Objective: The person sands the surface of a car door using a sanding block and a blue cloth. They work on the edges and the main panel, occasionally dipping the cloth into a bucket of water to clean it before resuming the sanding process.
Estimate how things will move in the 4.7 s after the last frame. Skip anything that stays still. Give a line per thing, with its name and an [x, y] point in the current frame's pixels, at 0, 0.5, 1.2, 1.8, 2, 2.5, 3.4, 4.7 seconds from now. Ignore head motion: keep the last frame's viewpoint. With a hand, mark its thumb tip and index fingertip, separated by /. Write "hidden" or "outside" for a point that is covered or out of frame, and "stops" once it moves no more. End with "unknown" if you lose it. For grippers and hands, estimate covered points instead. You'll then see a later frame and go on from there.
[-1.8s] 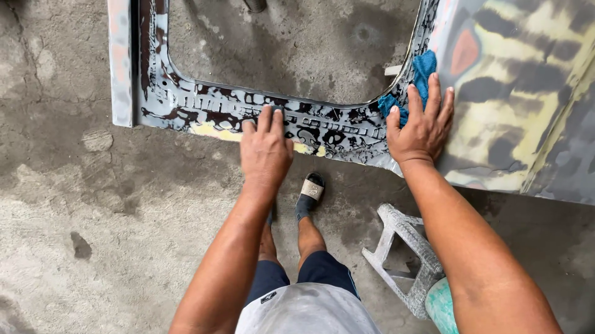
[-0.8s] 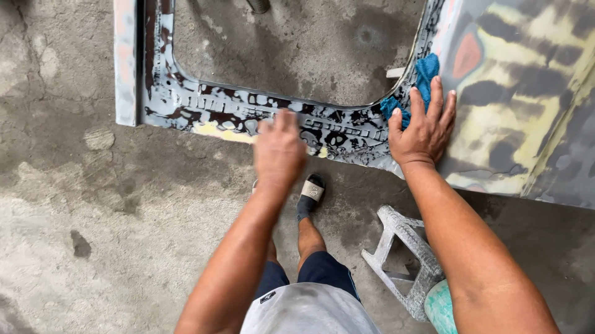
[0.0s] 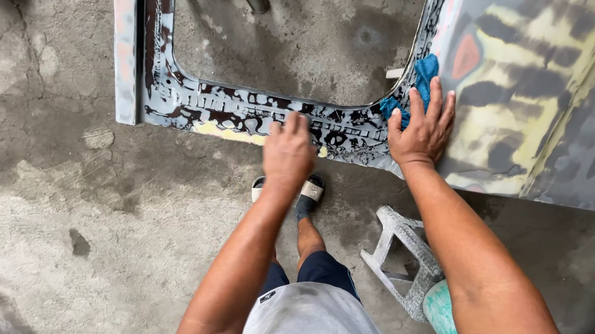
dark sanding block: [300, 124] [270, 117] [290, 114] [312, 122] [261, 106] [278, 111] [268, 110] [252, 100]
left hand: [300, 146]/[293, 121] [281, 137]/[275, 117] [295, 136]/[290, 106] [306, 139]/[306, 112] [277, 125]/[265, 97] [286, 132]/[276, 102] [275, 129]/[264, 100] [263, 127]/[252, 94]

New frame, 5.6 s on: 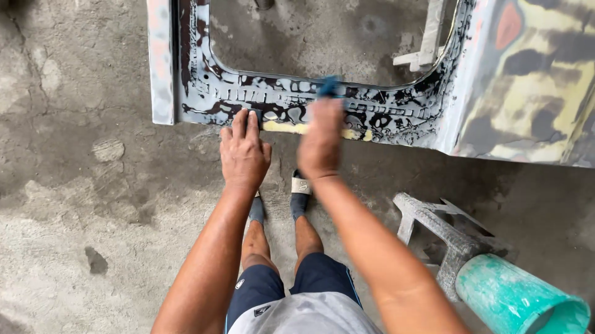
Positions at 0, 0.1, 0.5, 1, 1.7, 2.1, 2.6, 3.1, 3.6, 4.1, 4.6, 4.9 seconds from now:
blue cloth: [328, 90] [271, 107] [398, 85] [426, 80] [433, 78] [425, 83] [429, 80] [429, 81] [427, 80] [428, 80] [413, 82] [260, 72]
dark sanding block: [251, 121] [254, 121] [264, 121] [324, 121] [326, 116] [358, 130] [349, 107] [320, 122] [371, 133] [330, 130] [246, 123] [196, 130]
left hand: [261, 144]/[251, 112] [249, 142]/[242, 115] [272, 144]/[261, 115] [329, 145]/[318, 119] [337, 135]/[322, 109] [356, 151]/[350, 120] [353, 129]/[356, 104] [323, 142]/[315, 116] [363, 151]/[366, 120] [316, 148]/[321, 120] [254, 146]/[243, 116] [201, 149]/[190, 121]
right hand: [315, 119]/[314, 100] [263, 132]/[257, 119] [402, 108]/[395, 98] [398, 108]/[420, 87] [401, 102]/[425, 78] [399, 103]/[422, 81] [398, 103]/[421, 79] [398, 102]/[421, 79] [399, 101]/[424, 76] [403, 100]/[421, 79] [395, 104]/[400, 88] [250, 97]/[243, 84]

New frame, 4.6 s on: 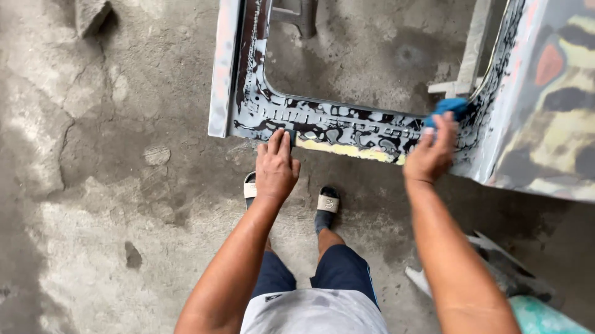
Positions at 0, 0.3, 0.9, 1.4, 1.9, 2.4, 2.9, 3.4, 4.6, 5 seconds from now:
blue cloth: [446, 112] [303, 97] [377, 104] stops
dark sanding block: [286, 140] [242, 143] [257, 108] [270, 108] [281, 109] [279, 111] [274, 109] [278, 111] [301, 113] [304, 109]
left hand: [291, 161]/[284, 134] [244, 161]/[238, 135] [265, 127]/[258, 102] [270, 124]/[267, 99] [278, 129]/[274, 100] [272, 120]/[272, 98] [269, 120]/[269, 96] [267, 115]/[271, 102] [301, 134]/[297, 104] [315, 131]/[312, 103]
right hand: [427, 131]/[433, 117] [291, 118]/[287, 106] [365, 119]/[371, 105] stops

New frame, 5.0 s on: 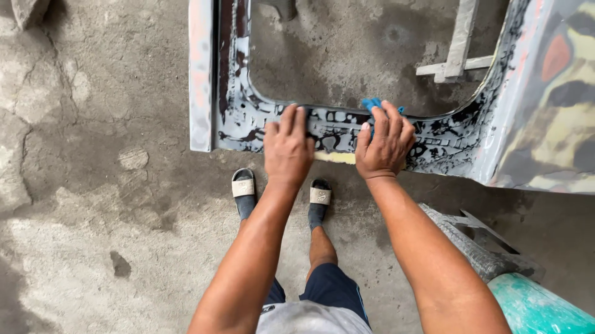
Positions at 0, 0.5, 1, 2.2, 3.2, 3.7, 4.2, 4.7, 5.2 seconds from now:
blue cloth: [376, 107] [377, 107] [374, 108] [373, 108] [329, 108] stops
dark sanding block: [298, 117] [289, 122] [283, 127] [258, 116] [288, 158] [253, 147] [280, 144] [294, 146] [229, 135]
left hand: [311, 139]/[307, 110] [290, 141]/[280, 114] [288, 148]/[277, 120] [273, 136]/[264, 109] [276, 176]/[275, 150] [273, 167]/[267, 139] [286, 165]/[273, 136] [288, 166]/[295, 142] [237, 151]/[224, 126]
right hand: [365, 128]/[375, 108] [366, 126]/[375, 107] [365, 127]/[374, 108] [364, 126]/[374, 108] [333, 130]/[327, 119] [328, 133]/[331, 114] stops

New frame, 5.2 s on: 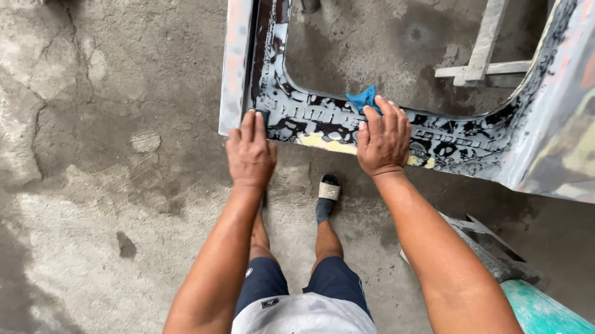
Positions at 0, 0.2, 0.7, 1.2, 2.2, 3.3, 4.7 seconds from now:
dark sanding block: [259, 122] [275, 129] [279, 129] [259, 117] [257, 109] [262, 109] [259, 125]
left hand: [265, 139]/[255, 113] [268, 147]/[273, 122] [290, 153]/[279, 123] [262, 134]/[256, 109] [266, 131]/[256, 100] [275, 131]/[261, 100] [266, 144]/[255, 118]

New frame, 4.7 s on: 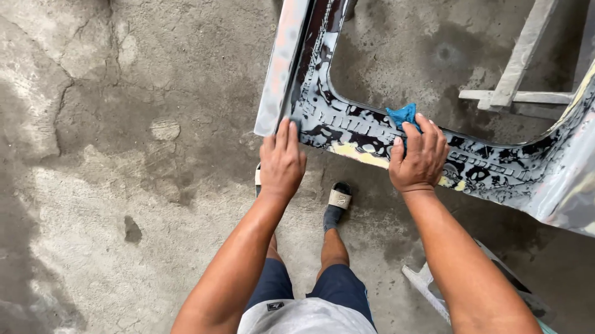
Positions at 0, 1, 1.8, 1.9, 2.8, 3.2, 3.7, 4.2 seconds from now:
blue cloth: [403, 117] [403, 115] [396, 118] [399, 116] [399, 116] [401, 113] [399, 150] [366, 195]
dark sanding block: [292, 130] [298, 107] [297, 91] [304, 74] [292, 113] [286, 134] [252, 192] [198, 187]
left hand: [297, 150]/[289, 123] [304, 130]/[294, 99] [303, 115]/[296, 84] [311, 101]/[301, 68] [297, 134]/[292, 107] [288, 159]/[283, 129] [249, 205]/[248, 180] [196, 208]/[194, 169]
right hand: [396, 141]/[404, 123] [395, 140]/[403, 123] [394, 141]/[400, 124] [394, 144]/[402, 127] [395, 140]/[403, 123] [396, 139]/[404, 121] [405, 167]/[404, 150] [373, 190]/[375, 176]

